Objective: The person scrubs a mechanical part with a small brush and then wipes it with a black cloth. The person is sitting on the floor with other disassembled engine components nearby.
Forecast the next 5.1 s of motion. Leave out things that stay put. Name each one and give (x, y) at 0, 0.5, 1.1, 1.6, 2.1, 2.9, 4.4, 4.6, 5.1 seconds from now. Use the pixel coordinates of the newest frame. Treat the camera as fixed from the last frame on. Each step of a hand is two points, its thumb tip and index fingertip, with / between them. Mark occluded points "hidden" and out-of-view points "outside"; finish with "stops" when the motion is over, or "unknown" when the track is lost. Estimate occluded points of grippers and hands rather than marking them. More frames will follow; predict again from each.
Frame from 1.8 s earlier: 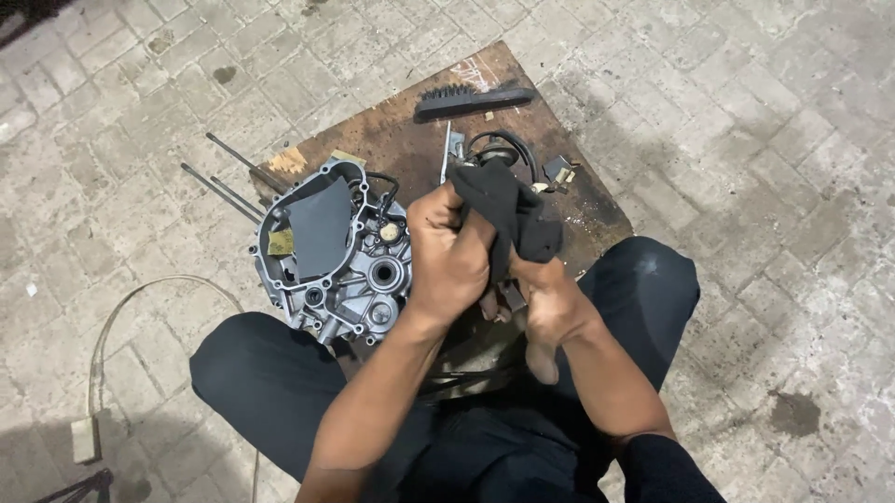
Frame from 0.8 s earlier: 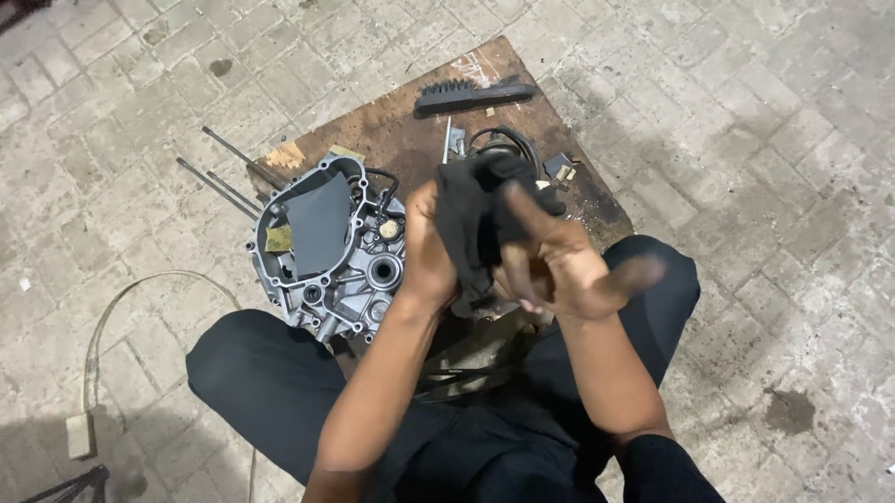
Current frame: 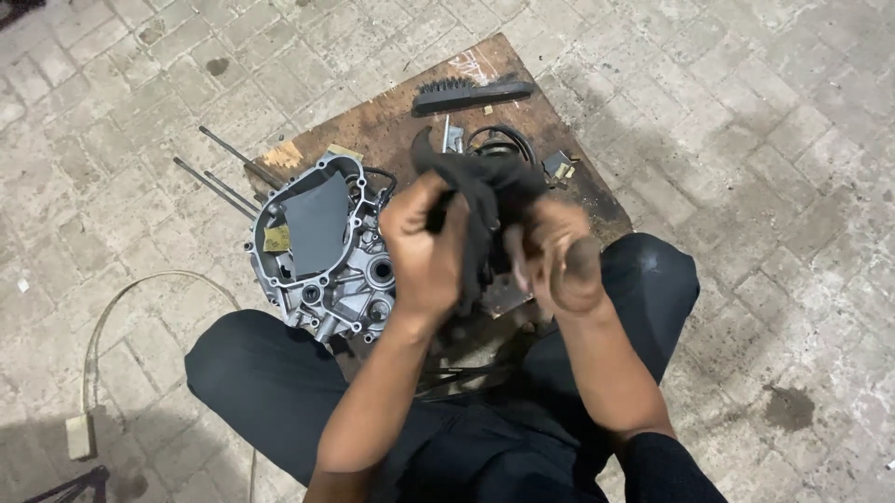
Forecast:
black cloth: (482, 198) (525, 242) (625, 208) (522, 240) (514, 236) (521, 251) (495, 247) (490, 241) (499, 249)
metal carburetor assembly: (495, 148) (495, 148) (495, 148) (459, 181) (455, 186) (443, 187) (439, 180) (435, 180) (446, 183)
left hand: (474, 183)/(494, 192) (501, 203)/(511, 241) (469, 209)/(480, 167) (481, 240)/(488, 203) (480, 248)/(481, 182) (475, 259)/(477, 187) (476, 253)/(476, 184) (477, 253)/(477, 185) (469, 254)/(475, 183)
right hand: (563, 236)/(545, 258) (529, 219)/(535, 188) (629, 247)/(646, 215) (527, 264)/(525, 248) (525, 258)/(522, 225) (524, 276)/(533, 269) (529, 256)/(539, 242) (521, 264)/(520, 243) (534, 254)/(532, 245)

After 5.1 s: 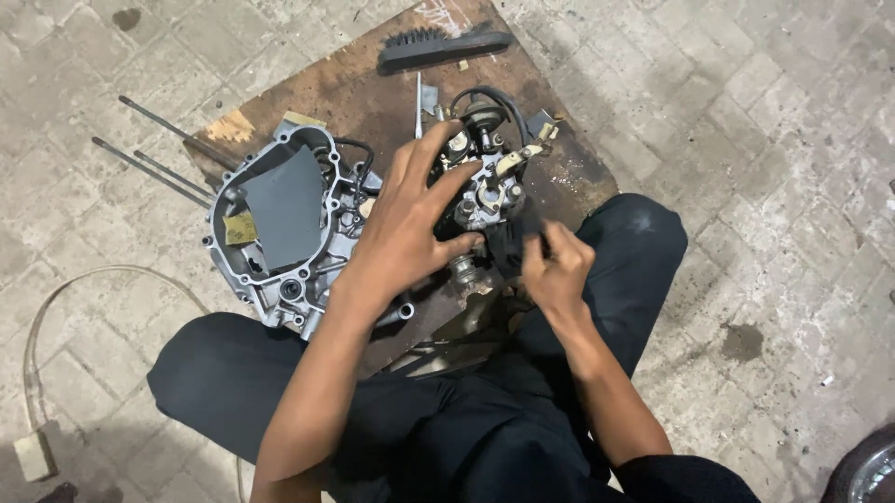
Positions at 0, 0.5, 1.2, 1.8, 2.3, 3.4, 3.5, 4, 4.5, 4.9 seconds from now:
black cloth: (512, 240) (570, 200) (532, 173) (550, 137) stops
metal carburetor assembly: (485, 190) (480, 191) (485, 186) (479, 174) (473, 158) (460, 146) (452, 142) stops
small thin brush: hidden hidden hidden (561, 161) (522, 185) (506, 149) (502, 155) (506, 149) (508, 159) (515, 154)
left hand: (473, 245)/(478, 166) (465, 246)/(460, 173) (467, 236)/(471, 158) (476, 205)/(477, 103) (491, 167)/(458, 73) (479, 154)/(413, 95) (473, 150)/(409, 94) (477, 156)/(420, 106) (476, 154)/(419, 108) (458, 152)/(407, 102)
right hand: (534, 234)/(532, 224) (594, 165)/(595, 146) (514, 153)/(512, 145) (555, 169)/(557, 159) (514, 191)/(515, 176) (517, 156)/(493, 137) (522, 164)/(497, 150) (523, 154)/(491, 139) (527, 171)/(503, 156) (534, 162)/(532, 157)

